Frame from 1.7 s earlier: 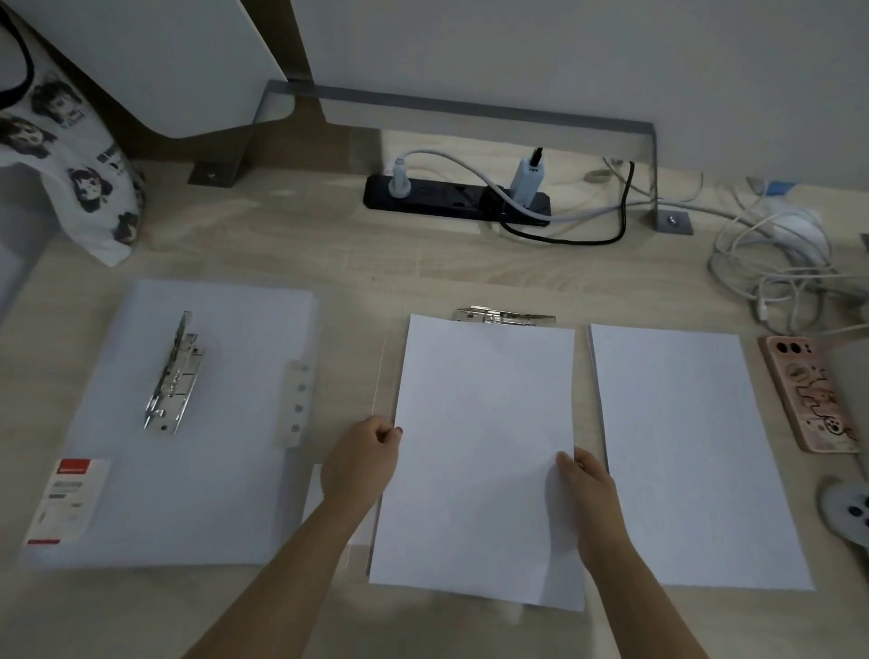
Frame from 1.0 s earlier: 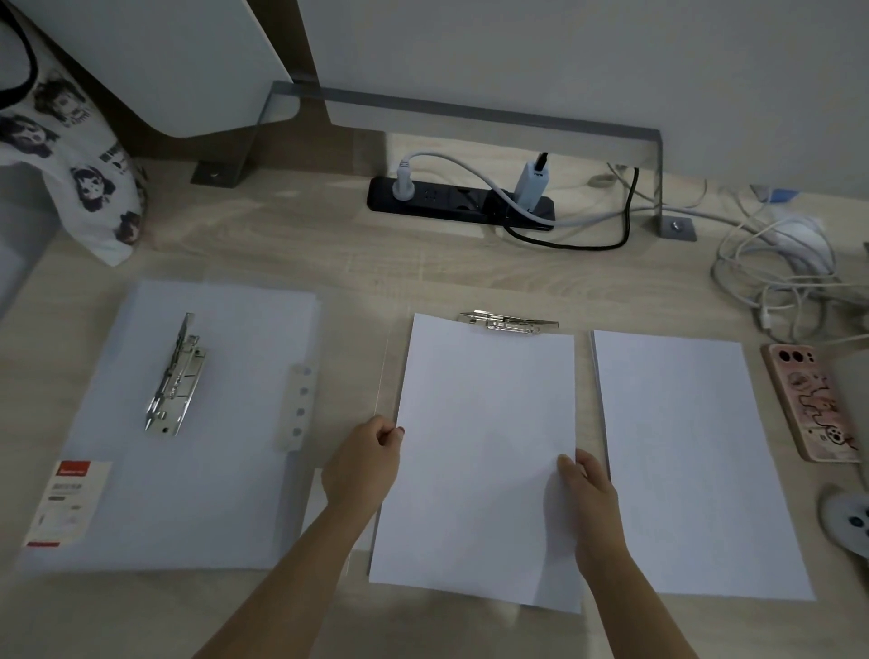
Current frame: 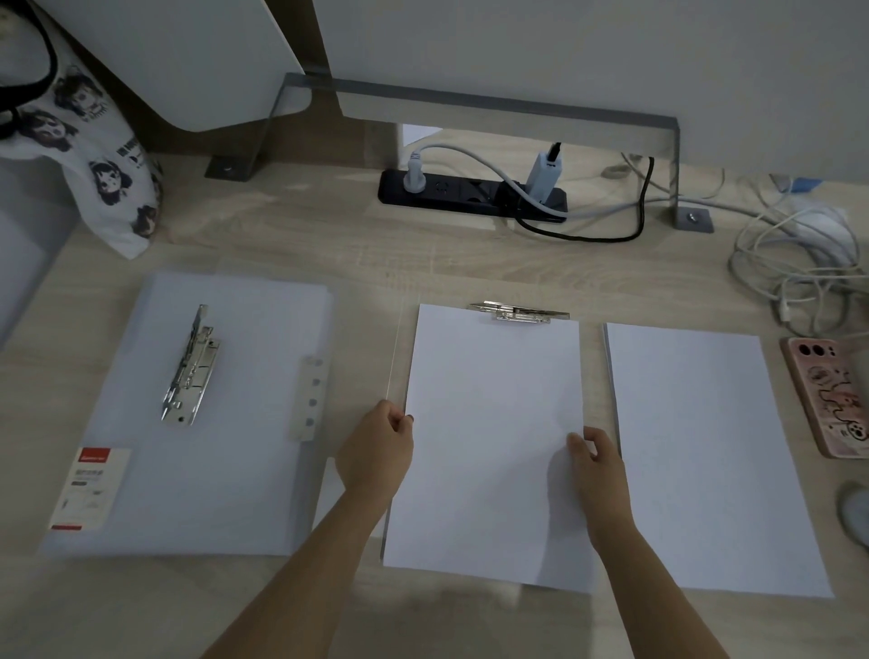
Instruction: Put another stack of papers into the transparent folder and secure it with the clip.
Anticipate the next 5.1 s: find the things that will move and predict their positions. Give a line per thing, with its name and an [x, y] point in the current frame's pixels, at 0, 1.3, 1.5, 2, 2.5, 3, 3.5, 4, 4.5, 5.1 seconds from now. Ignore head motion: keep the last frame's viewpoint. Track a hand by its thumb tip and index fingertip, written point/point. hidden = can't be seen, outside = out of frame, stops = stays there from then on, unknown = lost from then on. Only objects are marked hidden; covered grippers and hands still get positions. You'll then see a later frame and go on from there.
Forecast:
stack of white paper: [710, 452] [710, 452] [710, 452] [710, 452] [710, 452] [710, 452] [710, 452] [711, 457] [765, 443] [429, 436]
left hand: [403, 410]/[402, 423] [447, 433]/[442, 388] [447, 435]/[443, 389] [447, 435]/[445, 389] [447, 434]/[446, 390] [445, 434]/[443, 395] [662, 458]/[625, 422] [659, 475]/[608, 430] [686, 383]/[673, 365] [335, 398]/[347, 386]
right hand: [574, 432]/[565, 436] [564, 406]/[554, 380] [554, 339]/[559, 325] [509, 333]/[493, 285] [494, 335]/[475, 288] [523, 351]/[528, 312] [776, 460]/[784, 442] [778, 443]/[770, 451] [844, 413]/[822, 381] [502, 430]/[485, 392]

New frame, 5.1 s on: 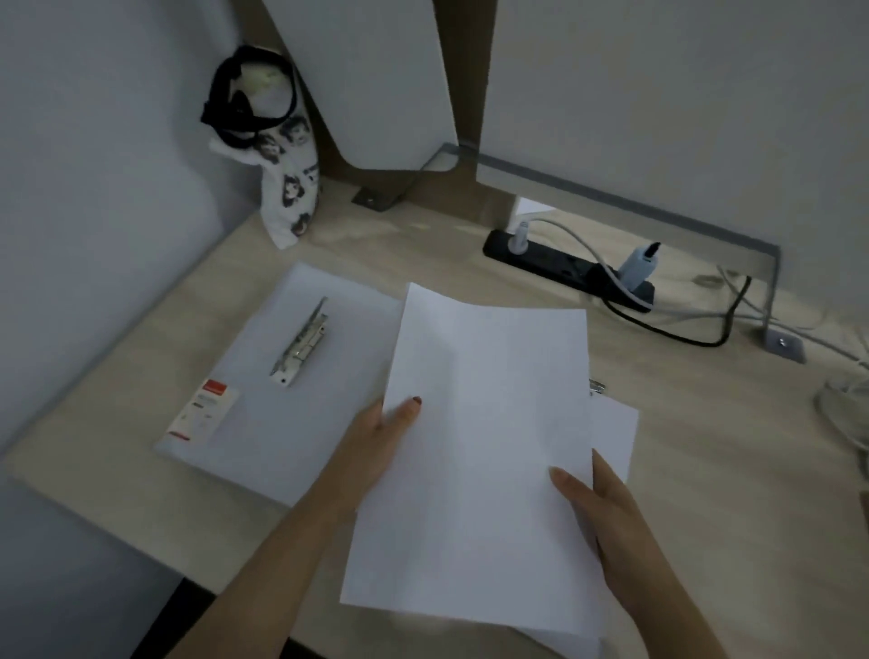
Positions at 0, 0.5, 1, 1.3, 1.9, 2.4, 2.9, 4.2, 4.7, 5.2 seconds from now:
stack of white paper: [486, 455] [374, 405] [373, 400] [371, 401] [370, 403] [366, 403] [369, 408] hidden hidden hidden
transparent folder with top clip: [604, 414] [604, 414] [604, 414] [604, 414] [604, 414] [604, 414] [604, 414] [556, 485] [550, 496] [478, 451]
transparent folder with side clip: [299, 387] [292, 376] [299, 374] [290, 371] [292, 369] [290, 368] [294, 364] [287, 375] stops
left hand: [419, 397]/[429, 392] [254, 344]/[271, 335] [294, 324]/[307, 313] [311, 301]/[323, 297] [281, 328]/[280, 351] [288, 339]/[293, 364] [280, 374]/[285, 372] [518, 442]/[530, 431] [498, 469]/[460, 467] [416, 404]/[405, 405]
right hand: [552, 472]/[543, 435] [422, 426]/[432, 401] [405, 426]/[418, 407] [403, 429]/[415, 410] [404, 432]/[415, 412] [402, 431]/[412, 411] [404, 434]/[417, 415] [660, 465]/[624, 452] [630, 534]/[642, 543] [545, 480]/[550, 486]

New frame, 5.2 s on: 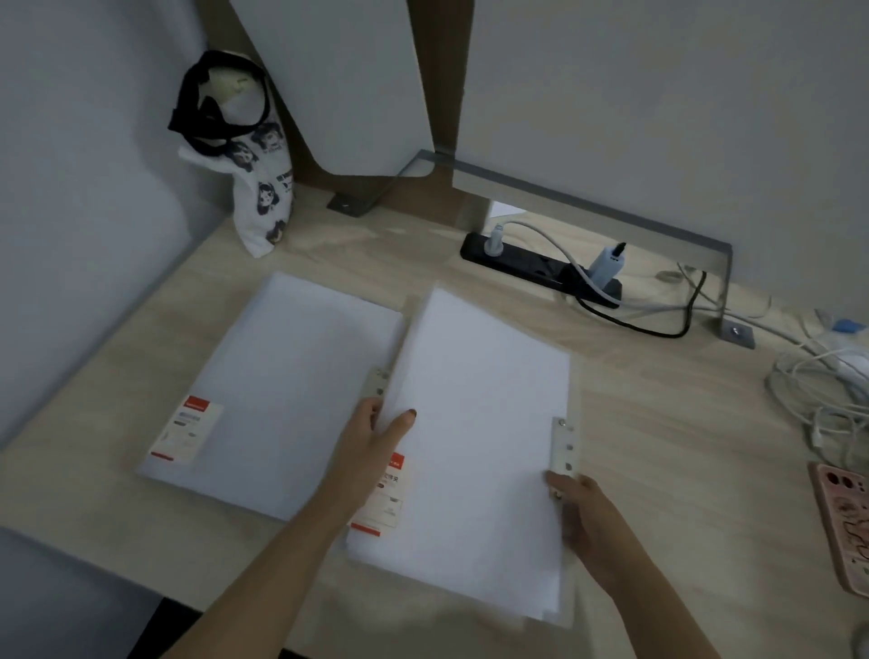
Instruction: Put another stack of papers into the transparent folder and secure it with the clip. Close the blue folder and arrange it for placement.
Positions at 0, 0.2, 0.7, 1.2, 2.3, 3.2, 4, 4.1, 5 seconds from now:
transparent folder with top clip: [472, 451] [383, 406] [311, 403] [339, 412] hidden [504, 272] [509, 283] [509, 283] hidden
transparent folder with side clip: [278, 394] [278, 394] hidden hidden hidden hidden [511, 318] [513, 318] hidden
blue folder: hidden hidden [240, 309] [253, 320] [474, 410] [458, 417] [476, 377] [476, 376] [334, 332]
left hand: [412, 410]/[400, 411] [310, 366]/[301, 370] [209, 361]/[215, 375] [237, 354]/[256, 388] [395, 349]/[398, 347] [417, 358]/[409, 365] [393, 366]/[364, 307] [384, 360]/[362, 324] [290, 277]/[280, 307]
right hand: [537, 474]/[541, 479] [449, 439]/[463, 428] [370, 431]/[374, 421] [381, 412]/[384, 415] [549, 444]/[521, 447] [497, 456]/[502, 427] [525, 418]/[530, 368] [526, 422]/[527, 374] [392, 335]/[396, 335]

